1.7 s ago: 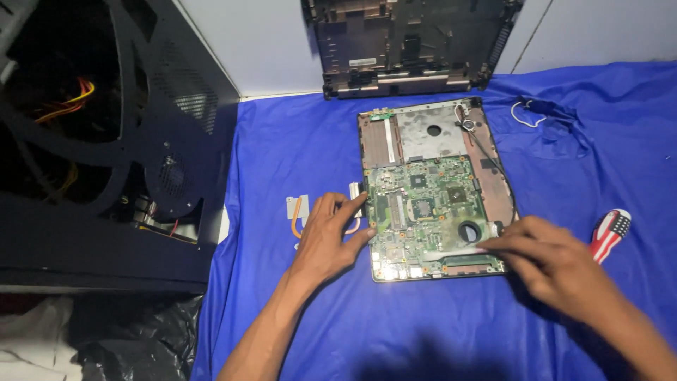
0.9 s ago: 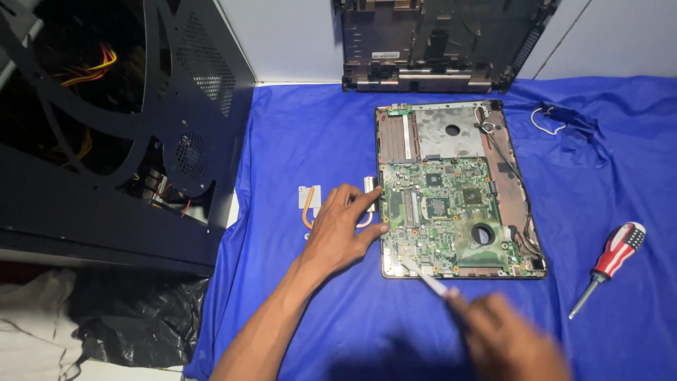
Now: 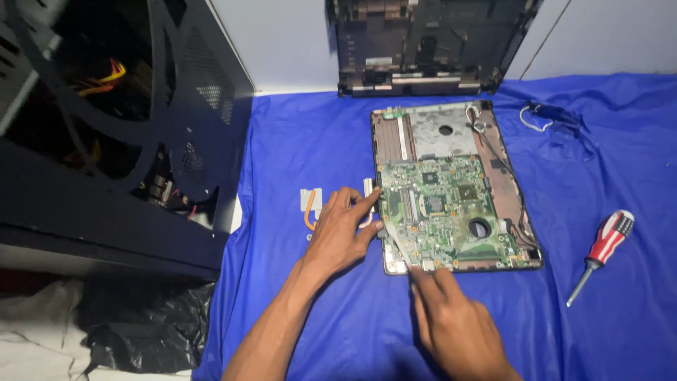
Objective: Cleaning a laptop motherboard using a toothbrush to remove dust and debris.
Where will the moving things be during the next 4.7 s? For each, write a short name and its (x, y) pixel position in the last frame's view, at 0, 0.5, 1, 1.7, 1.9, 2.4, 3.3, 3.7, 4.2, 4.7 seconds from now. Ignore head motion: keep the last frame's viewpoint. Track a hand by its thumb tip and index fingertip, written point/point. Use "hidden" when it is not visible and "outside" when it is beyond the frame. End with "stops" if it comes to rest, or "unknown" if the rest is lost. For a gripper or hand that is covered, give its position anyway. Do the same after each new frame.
white and pink toothbrush: (407, 260) (406, 278) (430, 176) (462, 159) (455, 177) (490, 186) (530, 181) (532, 184) (532, 174) (527, 163)
small black plastic card: hidden hidden (376, 228) (376, 224) (376, 217) (387, 225) (391, 228) (390, 228) (387, 220) (383, 223)
left hand: (380, 224)/(378, 188) (380, 228)/(375, 192) (373, 232)/(374, 199) (373, 230)/(368, 223) (371, 223)/(368, 219) (383, 226)/(384, 223) (386, 225)/(385, 224) (385, 226)/(385, 224) (382, 218)/(379, 220) (366, 231)/(370, 222)
right hand: (412, 297)/(411, 268) (410, 319)/(412, 280) (456, 184)/(439, 175) (485, 163)/(469, 156) (482, 180)/(463, 175) (512, 184)/(495, 179) (547, 183)/(537, 177) (551, 184)/(538, 180) (547, 179)/(540, 171) (548, 165)/(542, 161)

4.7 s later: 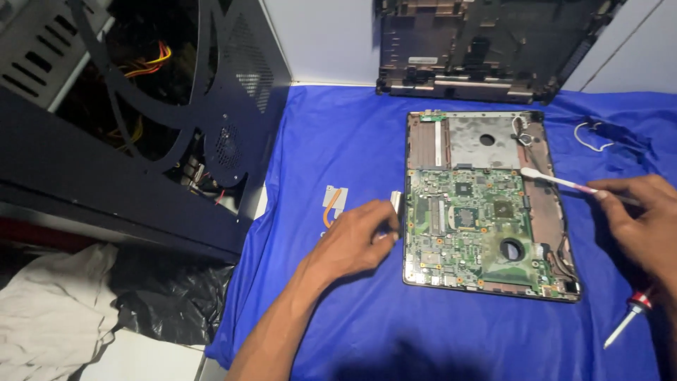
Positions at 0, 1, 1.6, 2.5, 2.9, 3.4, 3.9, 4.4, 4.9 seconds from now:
white and pink toothbrush: (574, 185) (573, 187) (571, 187) (572, 186) (571, 186) (564, 186) (538, 185) stops
left hand: (387, 238)/(392, 229) (395, 251)/(398, 231) (399, 250)/(400, 232) (398, 232)/(390, 232) (405, 234)/(395, 237) (402, 237)/(399, 232) stops
right hand: (600, 190)/(592, 185) (596, 193)/(589, 185) (592, 189)/(586, 183) (592, 190)/(587, 185) (592, 189)/(587, 184) (587, 193)/(581, 183) (561, 197)/(562, 190) (553, 191)/(564, 191) (555, 193)/(563, 187)

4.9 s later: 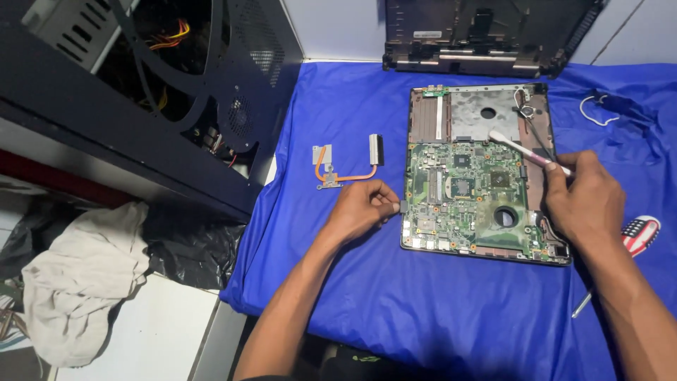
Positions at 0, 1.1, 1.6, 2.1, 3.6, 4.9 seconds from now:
white and pink toothbrush: (534, 157) (461, 207) (470, 215) (462, 217) (506, 244) (537, 230)
opened laptop with exposed motherboard: (483, 173) (483, 173) (483, 173) (483, 173) (483, 173) (487, 142)
left hand: (398, 207)/(396, 205) (415, 185)/(405, 186) (413, 181)/(405, 175) (411, 179)/(405, 172) (408, 180)/(406, 163) (416, 200)/(416, 160)
right hand: (553, 166)/(564, 161) (470, 211)/(474, 207) (482, 219)/(481, 215) (474, 221)/(477, 216) (526, 251)/(518, 245) (556, 242)/(559, 238)

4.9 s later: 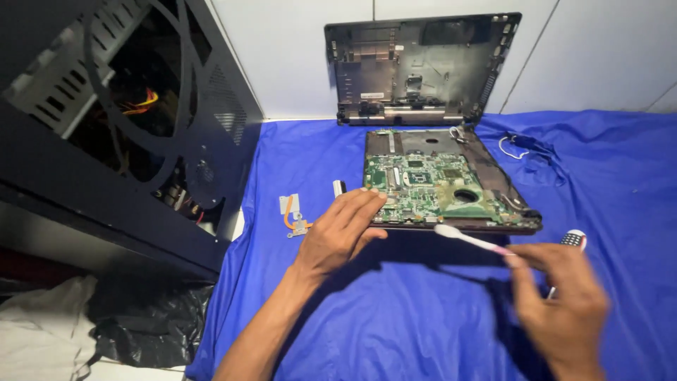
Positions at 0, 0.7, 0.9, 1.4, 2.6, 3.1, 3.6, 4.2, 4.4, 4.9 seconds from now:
white and pink toothbrush: (493, 248) (527, 248) (546, 249) (535, 256) (469, 175) (462, 185) stops
opened laptop with exposed motherboard: (438, 178) (428, 175) (426, 175) (418, 196) stops
left hand: (387, 234)/(383, 197) (373, 230)/(371, 193) (369, 234)/(369, 199) (366, 264)/(367, 236) (373, 230)/(374, 217) (441, 129)/(442, 124) (442, 135)/(436, 135) (444, 138)/(444, 132) (442, 138)/(443, 137) (435, 133)/(441, 130)
right hand: (510, 256)/(512, 252) (547, 258)/(548, 253) (565, 259)/(564, 253) (556, 268)/(554, 256) (476, 189)/(471, 173) (473, 193)/(466, 176) stops

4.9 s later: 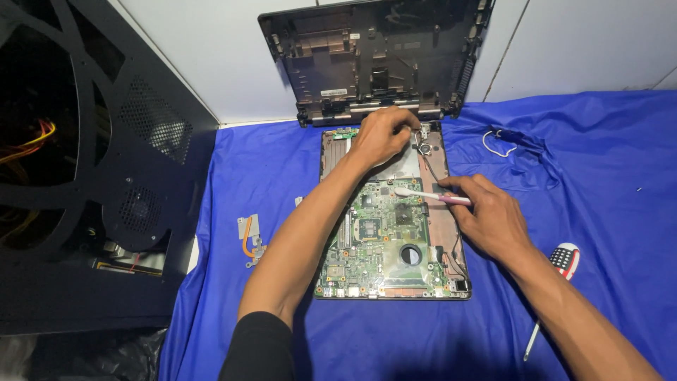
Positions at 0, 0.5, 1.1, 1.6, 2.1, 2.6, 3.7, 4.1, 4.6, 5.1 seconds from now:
white and pink toothbrush: (436, 196) (438, 195) (422, 201) (373, 259) (359, 239) (349, 222) (448, 209) (443, 208) (442, 197) (452, 205)
left hand: (409, 130)/(416, 127) (410, 138)/(419, 133) (332, 231)/(337, 203) (331, 239)/(332, 207) (332, 240)/(336, 209) (327, 240)/(327, 207) stops
right hand: (449, 200)/(441, 183) (446, 205)/(444, 176) (447, 214)/(429, 201) (387, 316)/(379, 273) (362, 280)/(364, 251) (366, 257)/(362, 240) (474, 221)/(460, 208) (463, 223)/(449, 210) (462, 208)/(448, 196) (476, 219)/(463, 205)

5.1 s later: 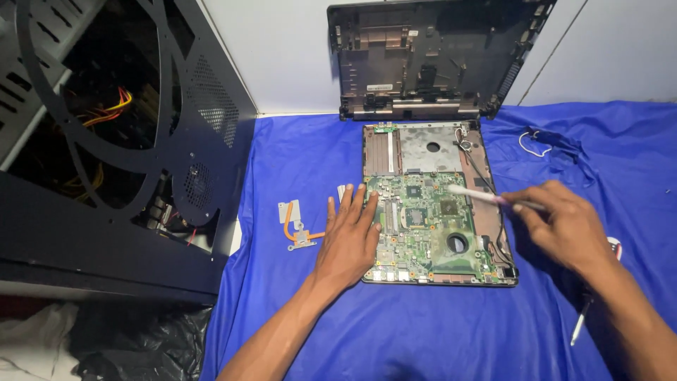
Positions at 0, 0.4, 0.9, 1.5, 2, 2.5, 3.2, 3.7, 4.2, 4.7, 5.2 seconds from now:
white and pink toothbrush: (494, 198) (461, 208) (448, 225) (454, 245) (451, 247) (445, 253) (421, 237) (418, 191) (426, 182) (504, 225) (491, 253)
left hand: (376, 225)/(376, 193) (376, 225)/(376, 193) (377, 225)/(376, 193) (376, 224)/(375, 192) (376, 223)/(375, 192) (376, 223)/(375, 192) (359, 223)/(364, 195) (360, 224)/(364, 197) (360, 223)/(364, 195) (352, 222)/(361, 189) (379, 130)/(369, 116)
right hand: (519, 212)/(505, 198) (480, 219)/(465, 210) (477, 237)/(457, 225) (486, 255)/(462, 242) (480, 252)/(457, 246) (468, 256)/(449, 252) (447, 253)/(432, 238) (445, 201)/(430, 193) (452, 197)/(437, 186) (498, 249)/(519, 238) (497, 272)/(511, 275)

